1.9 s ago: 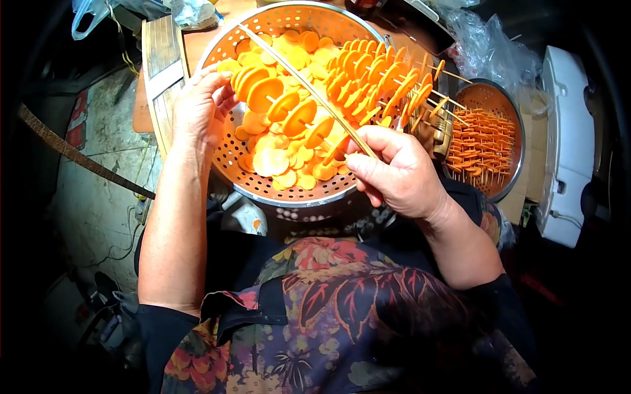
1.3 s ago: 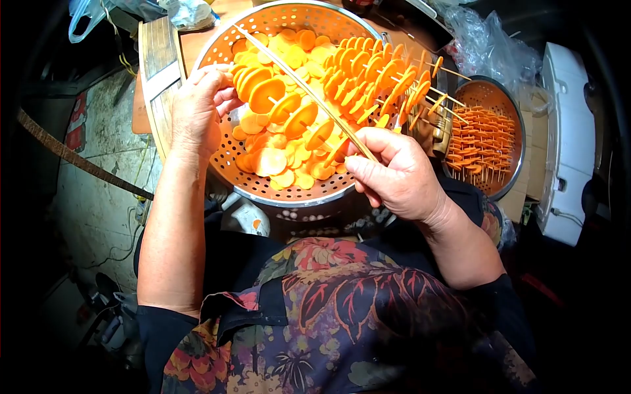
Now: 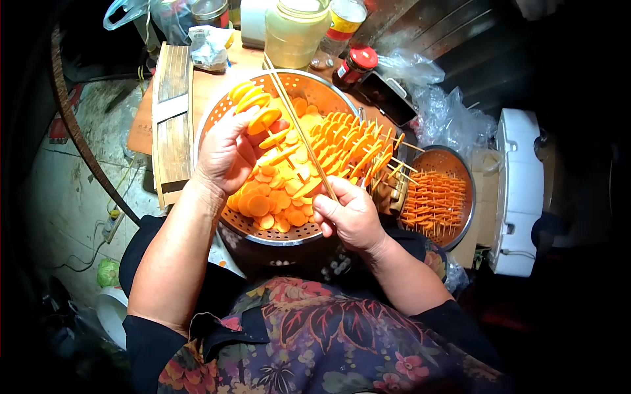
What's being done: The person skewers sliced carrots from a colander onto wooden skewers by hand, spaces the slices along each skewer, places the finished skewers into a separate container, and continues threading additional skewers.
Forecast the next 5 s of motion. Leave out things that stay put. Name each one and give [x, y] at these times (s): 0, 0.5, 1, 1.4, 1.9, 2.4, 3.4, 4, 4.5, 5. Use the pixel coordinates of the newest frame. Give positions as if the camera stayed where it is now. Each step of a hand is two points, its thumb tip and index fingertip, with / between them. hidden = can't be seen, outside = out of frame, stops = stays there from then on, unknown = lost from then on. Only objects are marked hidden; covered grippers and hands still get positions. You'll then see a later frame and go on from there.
carrot slice skewer: [276, 141] [252, 144] [244, 139] [246, 145] [244, 142] [249, 145] [307, 123] [383, 122] [371, 131] [400, 157]
bunch of bare wooden skewers: [300, 128] [277, 128] [271, 125] [265, 136] [269, 131] [270, 138] [328, 117] [396, 108] [384, 118] [300, 215]
left hand: [253, 109]/[265, 97] [233, 117]/[236, 98] [202, 105]/[230, 95] [210, 115]/[237, 105] [201, 108]/[232, 100] [209, 103]/[229, 99] [226, 99]/[240, 110] [250, 116]/[252, 118] [259, 128]/[257, 125] [323, 216]/[326, 195]
right hand: [317, 198]/[311, 196] [298, 198]/[294, 201] [293, 195]/[287, 197] [290, 200]/[288, 197] [291, 197]/[286, 197] [294, 202]/[290, 199] [349, 183]/[342, 186] [422, 163]/[414, 161] [418, 157]/[415, 154] [356, 253]/[353, 239]

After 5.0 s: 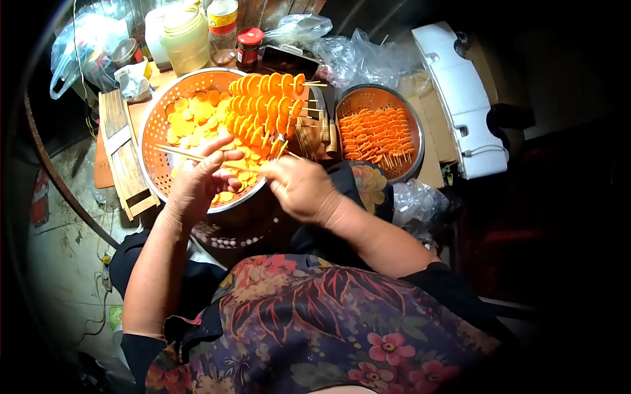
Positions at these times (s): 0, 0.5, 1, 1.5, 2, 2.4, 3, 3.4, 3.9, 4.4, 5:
carrot slice skewer: [268, 85] [283, 85] [278, 86] [281, 86] [322, 72] [382, 133] [364, 139] [362, 138] [363, 139] [358, 139] [365, 138]
carrot slice skewer: [264, 106] [264, 106] [260, 105] [258, 110] [282, 81] [356, 137] [348, 140] stops
bunch of bare wooden skewers: [208, 161] [141, 269] [145, 293] [147, 287] [151, 278] stops
left hand: [218, 149]/[229, 142] [101, 272]/[111, 261] [122, 292]/[131, 279] [125, 286]/[134, 271] [129, 271]/[138, 260] [129, 264]/[139, 252] stops
right hand: [272, 181]/[264, 169] [305, 123]/[316, 91] [311, 106]/[312, 88] [308, 113]/[305, 108] [339, 117]/[332, 125] [380, 156]/[373, 161] [360, 169]/[355, 173] [364, 169]/[363, 173] [369, 167]/[369, 171] [363, 169]/[362, 173] [361, 144]/[367, 137]

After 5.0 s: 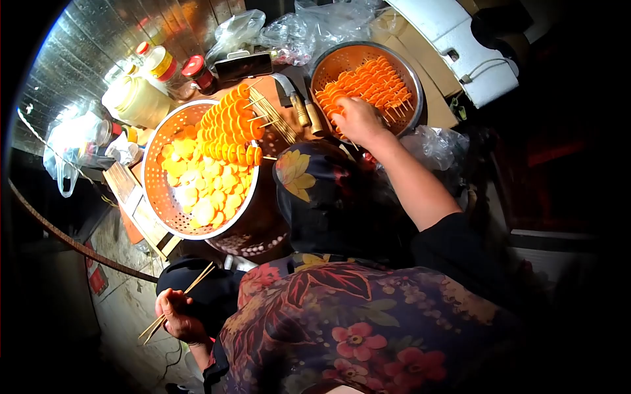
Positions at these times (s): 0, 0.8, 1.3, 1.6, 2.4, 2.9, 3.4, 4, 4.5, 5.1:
pair of carrot slice skewers: [229, 105] [224, 110] [245, 70] [358, 81] [356, 99] [357, 100] [348, 97] [348, 97] [348, 97] hidden
pair of carrot slice skewers: [230, 131] [230, 131] [230, 131] [230, 131] [230, 131] [230, 131] [230, 131] [230, 133] [233, 104] [376, 79]
left hand: [159, 301]/[166, 290] [161, 302]/[168, 291] [162, 300]/[170, 290] [161, 300]/[168, 289] [162, 300]/[169, 288] [162, 300]/[169, 290] [162, 299]/[169, 290] [162, 302]/[169, 292] [164, 296]/[170, 286] [164, 289]/[171, 280]
right hand: [335, 115]/[340, 105] [252, 113]/[257, 116] [292, 83]/[288, 92] [376, 103]/[370, 110] [373, 121]/[368, 127] [374, 117]/[372, 123] [379, 114]/[387, 115] [262, 129]/[273, 127] [272, 107]/[272, 120] [391, 102]/[385, 107]

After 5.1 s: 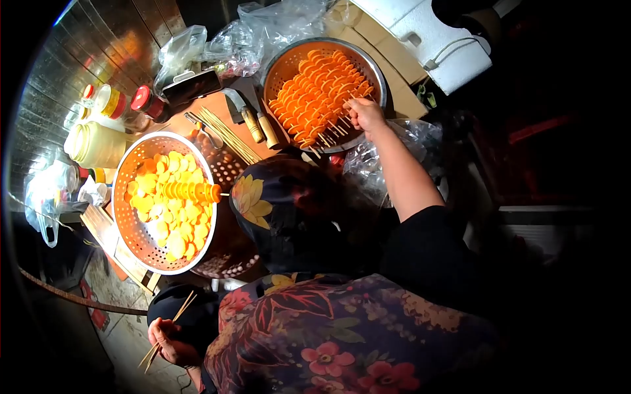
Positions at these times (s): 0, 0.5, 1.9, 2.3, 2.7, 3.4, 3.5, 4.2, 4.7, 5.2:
pair of carrot slice skewers: [329, 79] [339, 82] [344, 82] [342, 81] [342, 75] [342, 75] [342, 75] [342, 75] [342, 75] hidden
carrot slice skewer: [190, 191] [190, 191] [190, 191] [190, 191] [190, 191] [184, 192] [173, 169] [332, 91] [331, 92] hidden
right hand: [349, 101]/[343, 108] [354, 108]/[350, 115] [362, 106]/[361, 106] [359, 112]/[359, 114] [291, 116]/[291, 115] [222, 186]/[224, 181] [225, 171]/[227, 167] [350, 117]/[354, 117] [351, 121]/[354, 122] [305, 125]/[296, 111]

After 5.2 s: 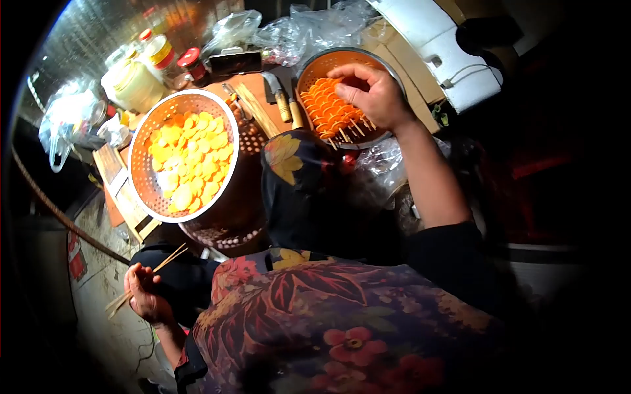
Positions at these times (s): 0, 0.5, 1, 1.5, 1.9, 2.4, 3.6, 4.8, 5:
bunch of bare wooden skewers: [148, 279] [161, 299] [160, 281] [123, 204] [149, 120] [167, 120] [161, 138] [166, 145] [167, 144]
round carrot slice: hidden hidden hidden hidden hidden hidden [199, 191] [144, 159] [147, 157]
left hand: [129, 276]/[135, 265] [140, 294]/[149, 284] [137, 272]/[148, 263] [120, 189]/[134, 183] [168, 191]/[162, 180] [148, 205]/[147, 202] [198, 186]/[195, 183] [144, 161]/[143, 160] [150, 159]/[148, 159]

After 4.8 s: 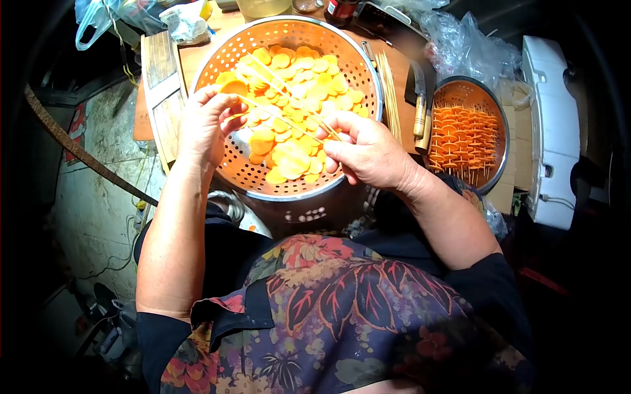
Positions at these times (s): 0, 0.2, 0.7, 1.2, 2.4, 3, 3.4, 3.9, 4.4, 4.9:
bunch of bare wooden skewers: [291, 96] [294, 97] [285, 93] [313, 77] [285, 99] [297, 80] [335, 60] [331, 48] [364, 62] [353, 68]
single wooden skewer: [278, 117] [284, 122] [288, 118] [282, 89] [255, 118] [274, 100] [296, 57] [294, 54] [325, 49] [312, 61]
round carrot slice: [234, 91] [243, 92] [272, 101] [312, 116] [305, 146] [308, 124] [330, 94] [333, 93] [351, 81] [345, 93]
round carrot slice: hidden hidden hidden [294, 164] [201, 83] [293, 112] [316, 78] [317, 76] [336, 63] [328, 75]
left hand: [235, 95]/[231, 91] [248, 100]/[243, 95] [273, 113]/[269, 107] [295, 163]/[287, 150] [198, 90]/[198, 87] [290, 120]/[283, 110] [308, 144]/[316, 133] [454, 387]/[486, 364] [269, 122]/[272, 101] [275, 145]/[274, 132]
right hand: [328, 147]/[319, 138] [325, 147]/[318, 139] [318, 140]/[312, 145] [326, 123]/[321, 132] [319, 153]/[312, 155] [321, 134]/[315, 138] [340, 104]/[333, 111] [346, 102]/[333, 106] [363, 93]/[353, 103] [355, 103]/[346, 111]

